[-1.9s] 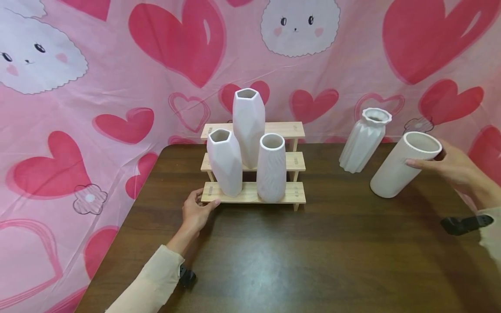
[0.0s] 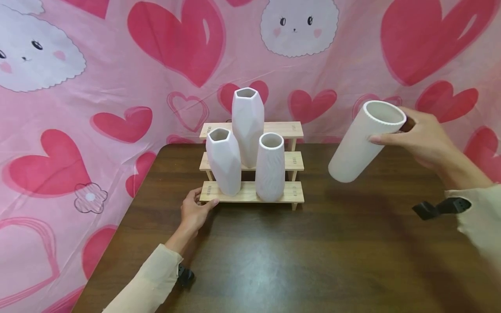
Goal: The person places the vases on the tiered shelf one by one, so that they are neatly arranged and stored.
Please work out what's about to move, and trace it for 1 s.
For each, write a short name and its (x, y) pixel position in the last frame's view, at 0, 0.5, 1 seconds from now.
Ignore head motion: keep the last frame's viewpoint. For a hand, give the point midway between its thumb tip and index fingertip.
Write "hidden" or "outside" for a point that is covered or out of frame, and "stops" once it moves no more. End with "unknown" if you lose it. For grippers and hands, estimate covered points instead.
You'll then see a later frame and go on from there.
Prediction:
wide white cylindrical vase: (365, 142) (344, 128) (318, 120)
right hand: (379, 126) (355, 111) (325, 101)

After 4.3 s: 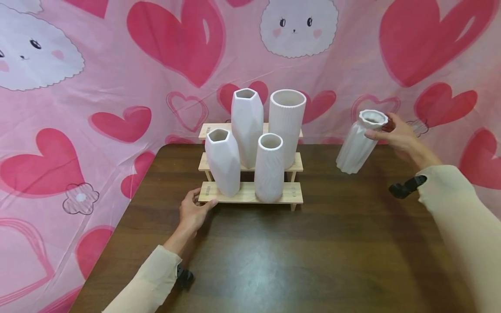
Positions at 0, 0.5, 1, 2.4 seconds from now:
white ribbed vase with flared rim: (361, 142) (362, 142) (362, 141) (349, 91)
right hand: (375, 121) (369, 121) (373, 121) (364, 58)

